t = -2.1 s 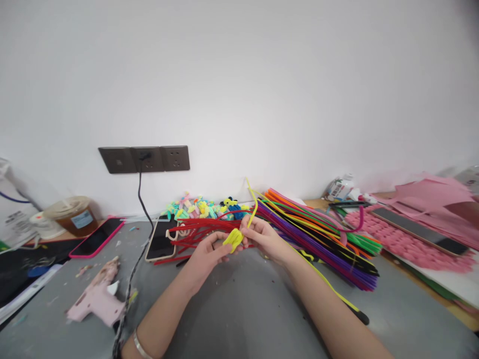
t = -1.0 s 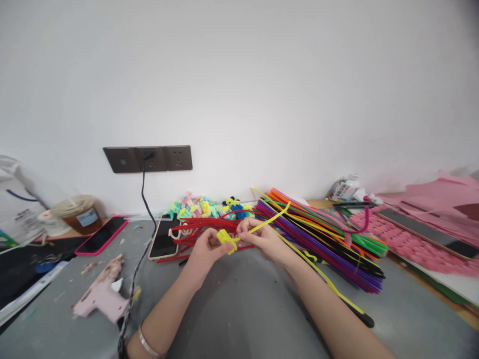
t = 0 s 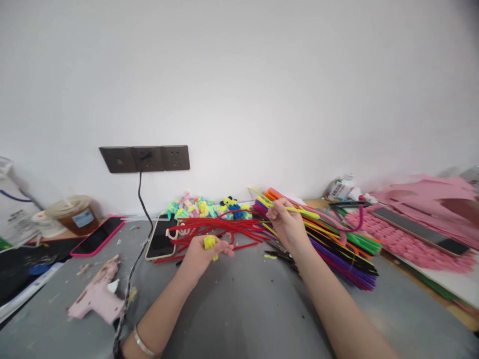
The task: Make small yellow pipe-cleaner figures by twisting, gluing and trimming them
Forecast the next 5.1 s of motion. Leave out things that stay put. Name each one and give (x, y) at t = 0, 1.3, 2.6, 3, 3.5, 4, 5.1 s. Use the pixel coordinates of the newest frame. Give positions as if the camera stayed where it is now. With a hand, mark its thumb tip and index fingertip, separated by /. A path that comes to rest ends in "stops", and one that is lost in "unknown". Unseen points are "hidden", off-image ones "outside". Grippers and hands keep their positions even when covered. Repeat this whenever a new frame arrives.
small yellow pipe-cleaner figure: (210, 244) (231, 254) (221, 246) (222, 245) (223, 252) (222, 252) (224, 248)
long yellow pipe cleaner: (288, 208) (248, 234) (257, 223) (258, 223) (262, 220) (263, 220) (258, 220)
left hand: (230, 240)/(225, 251) (241, 261)/(242, 254) (238, 248)/(230, 255) (235, 245)/(232, 255) (223, 235)/(235, 254) (222, 233)/(229, 249) (224, 239)/(235, 241)
right hand: (275, 201)/(278, 211) (272, 212)/(277, 214) (246, 224)/(245, 231) (241, 231)/(242, 237) (236, 233)/(239, 240) (237, 233)/(240, 239) (239, 231)/(243, 238)

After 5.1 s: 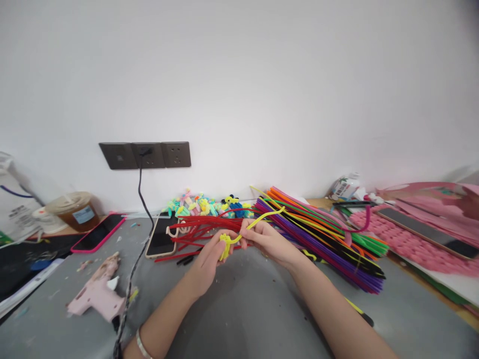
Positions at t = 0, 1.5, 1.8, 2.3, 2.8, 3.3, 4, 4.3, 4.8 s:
small yellow pipe-cleaner figure: (225, 246) (221, 236) (218, 235) (219, 235) (218, 236) (224, 245) (222, 247) (215, 243) (213, 238)
long yellow pipe cleaner: (260, 218) (260, 212) (262, 213) (261, 214) (261, 215) (251, 210) (265, 203) (287, 226) (291, 256)
left hand: (225, 237)/(237, 240) (227, 233)/(221, 232) (227, 235)/(223, 228) (228, 235)/(224, 229) (227, 233)/(226, 230) (236, 244)/(230, 243) (234, 249)/(224, 242) (228, 239)/(223, 235) (221, 232)/(221, 231)
right hand: (241, 230)/(245, 237) (240, 228)/(244, 229) (241, 227)/(245, 229) (237, 231)/(243, 234) (236, 234)/(243, 237) (233, 235)/(238, 235) (228, 239)/(233, 240) (226, 237)/(223, 243) (227, 237)/(231, 239)

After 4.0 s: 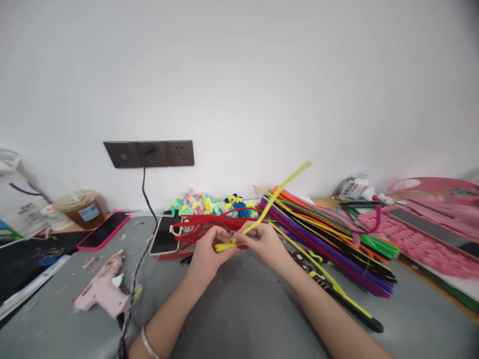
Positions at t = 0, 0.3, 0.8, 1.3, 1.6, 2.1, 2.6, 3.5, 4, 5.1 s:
small yellow pipe-cleaner figure: (225, 246) (218, 242) (216, 237) (221, 238) (220, 237) (224, 243) (235, 256) (218, 240) (221, 238) (222, 234)
long yellow pipe cleaner: (269, 202) (293, 226) (297, 257) (276, 286) (280, 281) (288, 260) (266, 223) (272, 253) (273, 255) (265, 228)
left hand: (238, 249)/(227, 241) (231, 239)/(227, 235) (224, 231)/(225, 230) (225, 230)/(223, 233) (221, 228)/(219, 232) (224, 230)/(224, 232) (240, 245)/(236, 250) (227, 237)/(222, 239) (226, 237)/(228, 222) (223, 236)/(221, 211)
right hand: (231, 238)/(237, 240) (230, 236)/(227, 242) (231, 236)/(235, 239) (231, 241)/(230, 249) (232, 243)/(226, 244) (234, 243)/(237, 244) (239, 245)/(243, 241) (232, 243)/(233, 249) (234, 241)/(230, 245) (238, 229)/(241, 237)

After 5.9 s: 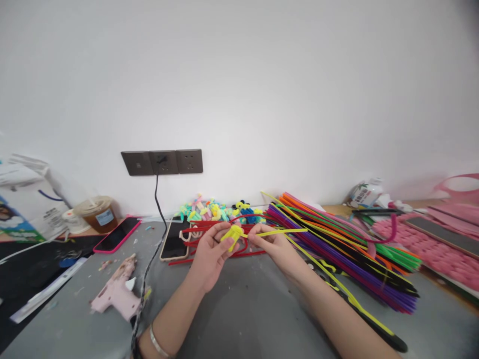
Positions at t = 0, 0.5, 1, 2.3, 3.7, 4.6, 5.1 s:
small yellow pipe-cleaner figure: (234, 235) (246, 251) (238, 245) (246, 255) (240, 241) (244, 257) (239, 243)
long yellow pipe cleaner: (275, 232) (268, 221) (268, 234) (251, 234) hidden hidden hidden
left hand: (235, 237)/(229, 227) (248, 253)/(243, 246) (242, 248)/(235, 247) (249, 260)/(245, 253) (234, 237)/(232, 235) (244, 259)/(241, 257) (241, 246)/(231, 245)
right hand: (248, 234)/(251, 241) (247, 238)/(249, 237) (246, 236)/(249, 240) (245, 236)/(251, 244) (246, 242)/(246, 246) (244, 245)/(244, 254) (240, 245)/(235, 241)

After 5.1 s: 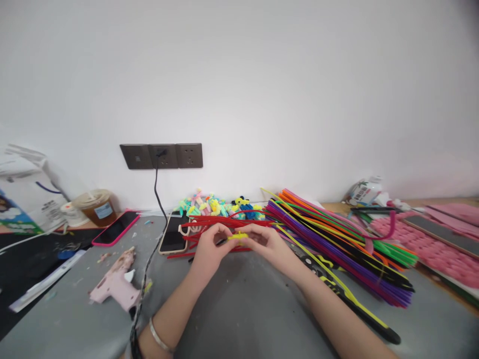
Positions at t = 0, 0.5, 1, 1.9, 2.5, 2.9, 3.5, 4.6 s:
left hand: (240, 240)/(230, 239) (242, 237)/(231, 239) (243, 239)/(235, 232) (243, 244)/(238, 235) (236, 235)/(234, 223) (236, 234)/(232, 221) (240, 242)/(238, 235) (239, 241)/(238, 238)
right hand: (240, 239)/(235, 235) (240, 242)/(236, 235) (242, 237)/(235, 234) (243, 239)/(241, 233) (243, 238)/(243, 232) (242, 238)/(244, 236) (244, 235)/(247, 235) (244, 235)/(248, 239)

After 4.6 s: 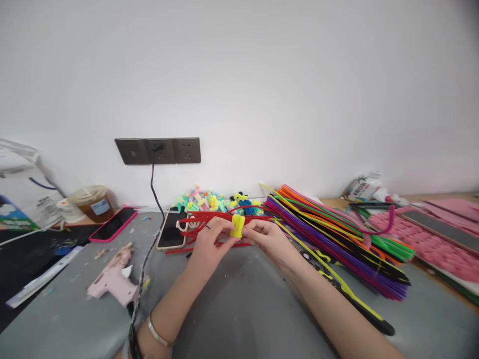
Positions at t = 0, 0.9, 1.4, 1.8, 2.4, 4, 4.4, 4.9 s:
small yellow pipe-cleaner figure: (237, 226) (237, 224) (236, 223) (238, 225) (236, 235) (235, 235) (233, 231) (215, 215)
pink hot glue gun: (112, 279) (112, 279) (112, 279) (112, 279) (112, 279) (100, 282) (107, 263) (243, 213)
left hand: (237, 237)/(236, 234) (236, 237)/(239, 233) (236, 236)/(236, 230) (238, 239)/(237, 226) (238, 241)/(239, 230) (236, 237)/(234, 228) (234, 235)/(231, 225) (210, 213)/(209, 204)
right hand: (241, 231)/(245, 234) (240, 236)/(245, 235) (240, 235)/(244, 232) (241, 232)/(244, 232) (241, 232)/(244, 235) (77, 315)/(92, 285) (105, 287)/(115, 256) (242, 228)/(219, 238)

